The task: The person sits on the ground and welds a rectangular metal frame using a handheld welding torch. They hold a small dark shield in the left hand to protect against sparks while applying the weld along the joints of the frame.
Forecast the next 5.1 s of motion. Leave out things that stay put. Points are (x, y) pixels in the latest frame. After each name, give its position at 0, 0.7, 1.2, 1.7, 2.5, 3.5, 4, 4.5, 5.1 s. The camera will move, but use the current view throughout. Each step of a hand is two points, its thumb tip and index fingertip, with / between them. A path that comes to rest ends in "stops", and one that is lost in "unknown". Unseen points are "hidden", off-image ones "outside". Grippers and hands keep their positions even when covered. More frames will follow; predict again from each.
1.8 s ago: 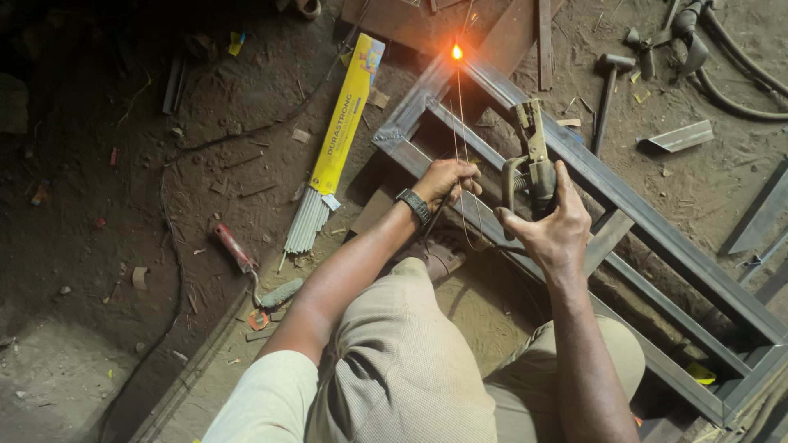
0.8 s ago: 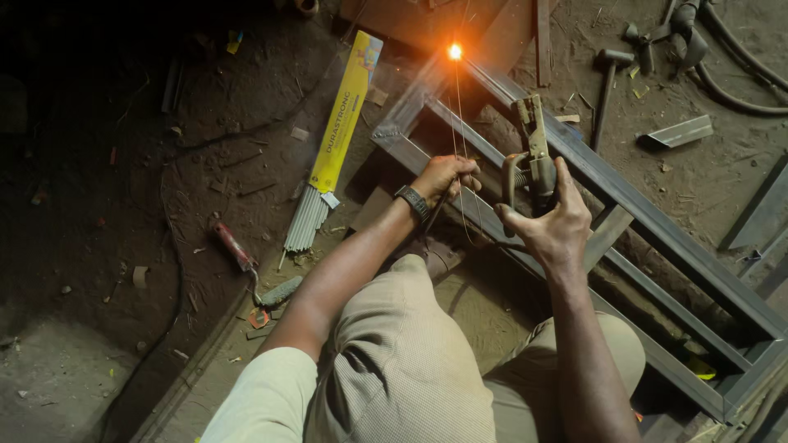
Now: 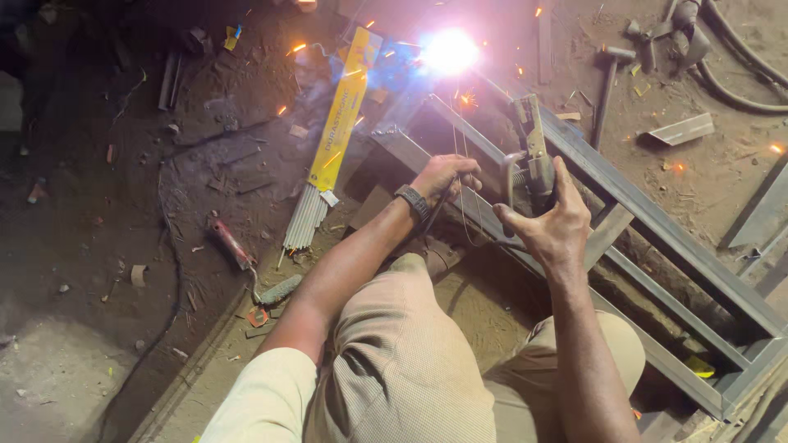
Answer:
welding electrode holder: (533, 154) (537, 156) (537, 159) (547, 159) (660, 200) (724, 331) (647, 317) (645, 322) hidden
dark welding glass shield: hidden hidden hidden hidden (460, 199) (494, 73) (699, 145) (639, 208) (651, 266)
thin bent wire: (462, 153) (463, 153) (465, 155) (453, 171) hidden (577, 176) stops
left hand: (471, 164)/(473, 170) (471, 165)/(472, 171) (475, 170)/(477, 169) (466, 170)/(466, 177) (483, 164)/(482, 166) (490, 39)/(503, 36) (674, 124)/(660, 112) (601, 228)/(605, 206) (605, 245)/(606, 215)
right hand: (498, 209)/(562, 158) (501, 211)/(564, 160) (501, 213)/(566, 162) (502, 212)/(572, 160) (598, 240)/(677, 206) (659, 340)/(714, 340) (594, 323)/(656, 331) (591, 326)/(658, 341) (588, 325)/(652, 331)

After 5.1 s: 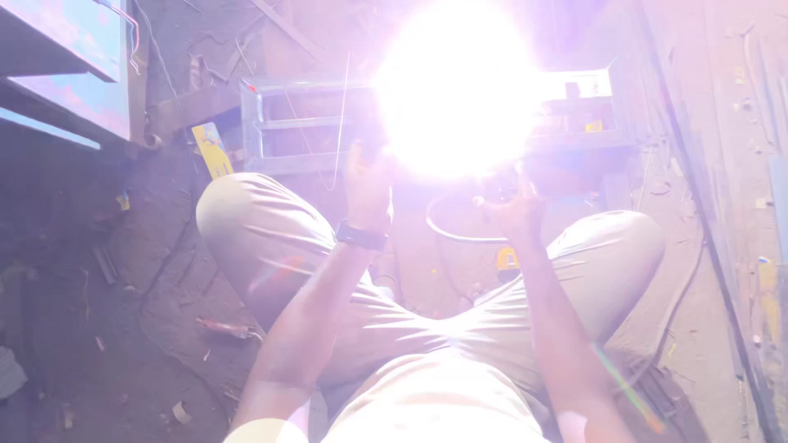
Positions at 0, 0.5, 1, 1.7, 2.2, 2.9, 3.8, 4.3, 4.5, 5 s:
welding electrode holder: hidden hidden (510, 180) (502, 160) (499, 163) (502, 173) (499, 160) stops
dark welding glass shield: (429, 133) (467, 155) (465, 152) (404, 118) (442, 134) (461, 150) (443, 132) (462, 146) stops
left hand: (393, 150)/(378, 131) (433, 172)/(436, 155) (433, 173)/(435, 153) (396, 156)/(386, 141) (417, 165)/(412, 148) (432, 174)/(432, 152) (418, 163)/(414, 148) (433, 173)/(433, 156) stops

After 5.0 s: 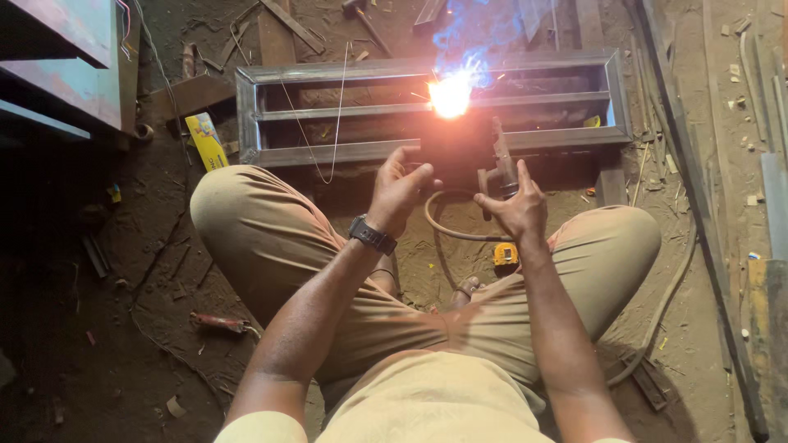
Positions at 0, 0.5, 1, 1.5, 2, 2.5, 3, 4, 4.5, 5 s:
welding electrode holder: (502, 160) (503, 154) (503, 156) (538, 190) (488, 149) (484, 150) (488, 159) stops
dark welding glass shield: (458, 141) (387, 108) (455, 138) (457, 135) (365, 100) (421, 115) (443, 133) (443, 133) (378, 108) (440, 132)
left hand: (430, 167)/(429, 148) (384, 145)/(372, 135) (427, 162)/(426, 147) (430, 163)/(427, 147) (366, 137)/(356, 131) (402, 149)/(394, 133) (417, 159)/(414, 142) (415, 158)/(411, 141) (371, 143)/(360, 133) (415, 158)/(410, 142)
right hand: (477, 202)/(526, 163) (477, 196)/(528, 158) (476, 198)/(527, 160) (549, 171)/(528, 184) (466, 192)/(510, 148) (462, 193)/(508, 148) stops

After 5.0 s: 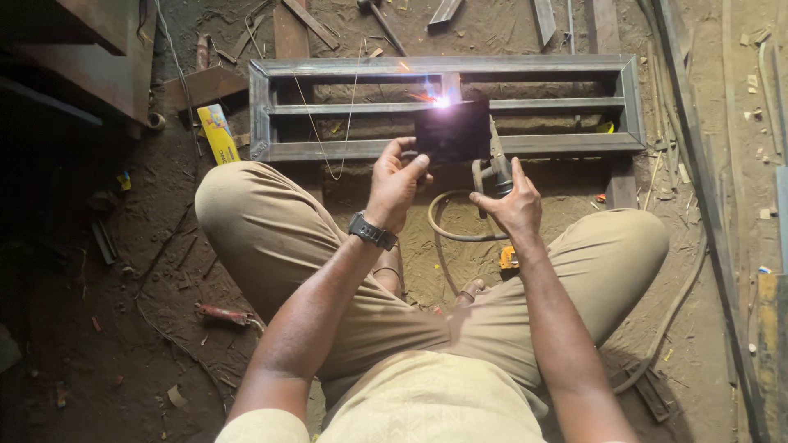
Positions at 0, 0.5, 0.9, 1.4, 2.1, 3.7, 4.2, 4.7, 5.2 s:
welding electrode holder: (497, 160) (496, 160) (497, 161) (496, 159) (496, 158) (494, 161) (497, 156) (499, 129) (509, 101)
dark welding glass shield: (452, 133) (453, 135) (452, 134) (447, 130) (448, 128) hidden hidden (543, 185) (351, 68)
left hand: (425, 158)/(420, 142) (428, 159)/(422, 140) (427, 158)/(421, 138) (421, 155)/(414, 135) (420, 154)/(416, 138) outside (557, 394)/(563, 386) (473, 194)/(478, 175) (357, 108)/(345, 98)
right hand: (469, 197)/(518, 155) (470, 199)/(518, 158) (471, 200)/(518, 159) (475, 197)/(512, 161) (470, 199)/(517, 158) (467, 199)/(517, 166) (471, 197)/(521, 158) (478, 173)/(528, 133) (488, 147)/(534, 107)

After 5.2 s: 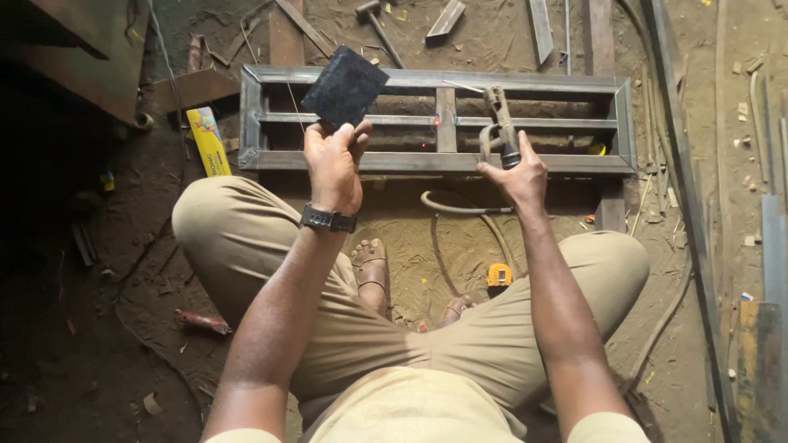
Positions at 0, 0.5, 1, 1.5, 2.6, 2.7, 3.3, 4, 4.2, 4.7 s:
dark welding glass shield: (345, 89) (378, 94) (414, 112) (452, 132) (441, 120) (421, 109) (438, 115) (457, 130) (455, 128) (380, 98)
left hand: (348, 129)/(338, 117) (374, 135)/(360, 119) (419, 159)/(418, 141) (423, 157)/(421, 133) (411, 148)/(408, 129) (399, 141)/(392, 124) (410, 144)/(407, 126) (422, 154)/(422, 132) (421, 153)/(421, 129) (376, 134)/(365, 122)

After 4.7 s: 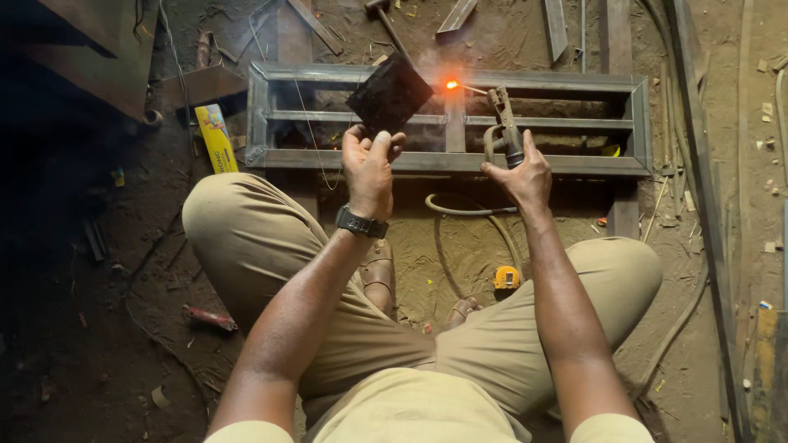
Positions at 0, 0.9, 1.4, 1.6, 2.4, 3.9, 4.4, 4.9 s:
dark welding glass shield: (389, 96) (467, 128) (456, 115) (401, 93) (469, 127) (462, 123) (470, 128) (452, 117)
left hand: (384, 132)/(374, 120) (435, 155)/(435, 134) (424, 144)/(420, 124) (394, 132)/(386, 120) (434, 153)/(436, 130) (428, 152)/(426, 130) (437, 156)/(436, 132) (423, 147)/(419, 127)

